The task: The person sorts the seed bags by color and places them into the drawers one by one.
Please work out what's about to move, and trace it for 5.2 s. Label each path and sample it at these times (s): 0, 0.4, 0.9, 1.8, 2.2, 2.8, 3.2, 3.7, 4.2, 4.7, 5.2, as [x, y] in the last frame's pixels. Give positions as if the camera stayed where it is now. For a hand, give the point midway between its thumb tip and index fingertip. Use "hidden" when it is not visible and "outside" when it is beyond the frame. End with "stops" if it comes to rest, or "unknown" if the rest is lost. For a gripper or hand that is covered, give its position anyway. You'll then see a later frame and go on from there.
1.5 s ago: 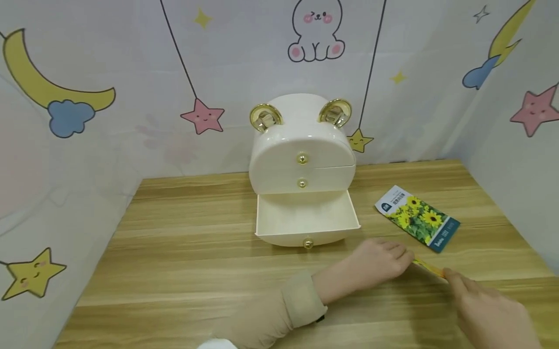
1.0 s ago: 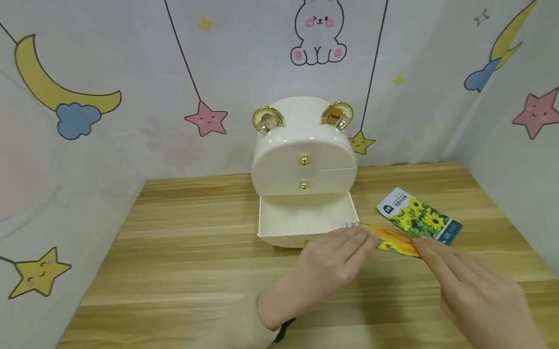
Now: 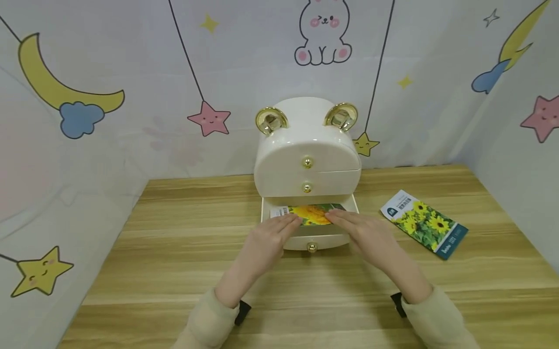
yellow sunflower seed packet: [424, 224] [424, 224] [424, 224] [424, 224] [424, 224] [424, 224] [424, 224] [424, 224] [422, 221] [428, 220] [443, 233]
left hand: [288, 223] [282, 222] [289, 220] [316, 236] [348, 249] [386, 225] [402, 220] [395, 218] [402, 216] [406, 227] [420, 230]
right hand: [333, 221] [322, 220] [323, 218] [336, 233] [360, 248] [401, 239] [418, 239] [418, 234] [422, 237] [432, 241] [460, 241]

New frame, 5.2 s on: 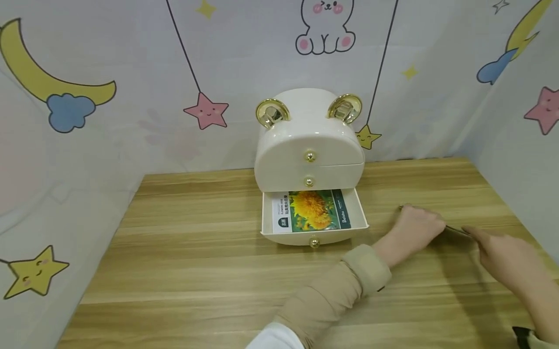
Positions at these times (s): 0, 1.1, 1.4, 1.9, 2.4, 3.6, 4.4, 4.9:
yellow sunflower seed packet: [448, 228] [366, 210] [329, 213] [312, 209] [311, 206] [316, 207] stops
left hand: [423, 225] [335, 208] [303, 215] [288, 217] [286, 214] [253, 173] [250, 148] [249, 148]
right hand: [463, 235] [395, 218] [357, 214] [336, 217] [331, 214] [320, 232] [307, 247] [308, 241]

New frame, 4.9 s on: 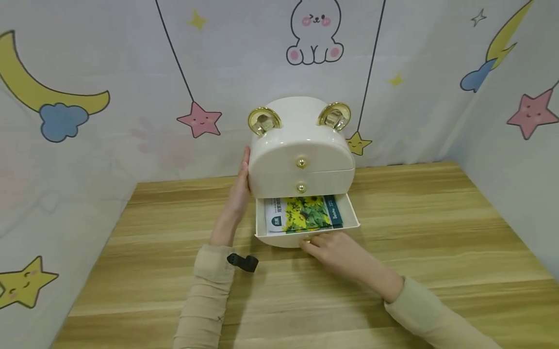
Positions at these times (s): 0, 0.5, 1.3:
right hand: [301, 245] [298, 232] unknown

